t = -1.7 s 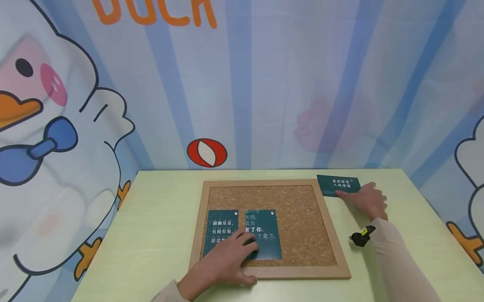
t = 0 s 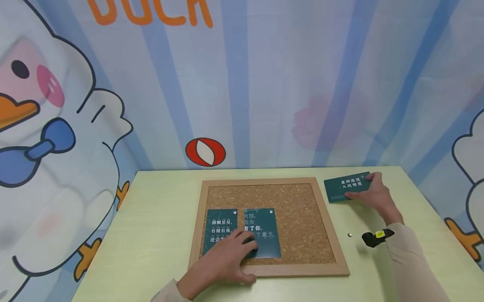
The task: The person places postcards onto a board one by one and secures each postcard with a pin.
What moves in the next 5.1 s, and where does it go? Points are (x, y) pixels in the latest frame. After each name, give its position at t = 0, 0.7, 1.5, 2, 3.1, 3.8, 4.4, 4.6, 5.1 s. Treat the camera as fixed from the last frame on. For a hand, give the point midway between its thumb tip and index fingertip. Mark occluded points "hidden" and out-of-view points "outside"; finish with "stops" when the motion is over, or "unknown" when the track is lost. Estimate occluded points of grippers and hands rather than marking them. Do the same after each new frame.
green postcard with two lines of white text: (348, 187) (330, 182) (295, 192) stops
right hand: (348, 182) (332, 177) (300, 186) (297, 188) (296, 191) (297, 190) (298, 184) stops

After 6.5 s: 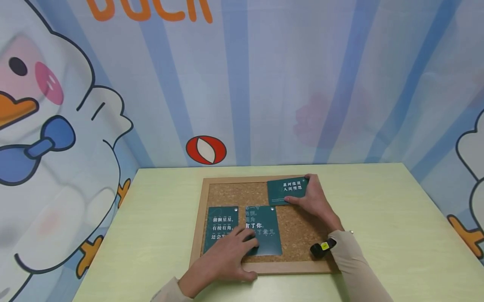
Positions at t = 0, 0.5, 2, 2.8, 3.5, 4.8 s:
green postcard with two lines of white text: (288, 191) (287, 192) (292, 190) (298, 210) (303, 215) (297, 207)
right hand: (292, 183) (291, 185) (296, 181) (295, 194) (288, 198) (282, 193)

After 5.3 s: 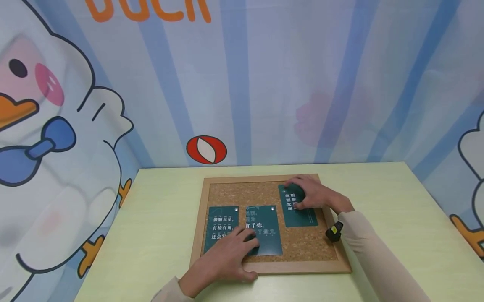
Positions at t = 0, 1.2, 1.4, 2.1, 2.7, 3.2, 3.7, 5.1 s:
left hand: (258, 252) (288, 242) (299, 241) stops
right hand: (284, 191) (286, 192) (287, 192) (287, 192) (292, 186) (323, 198) (343, 223) (345, 223)

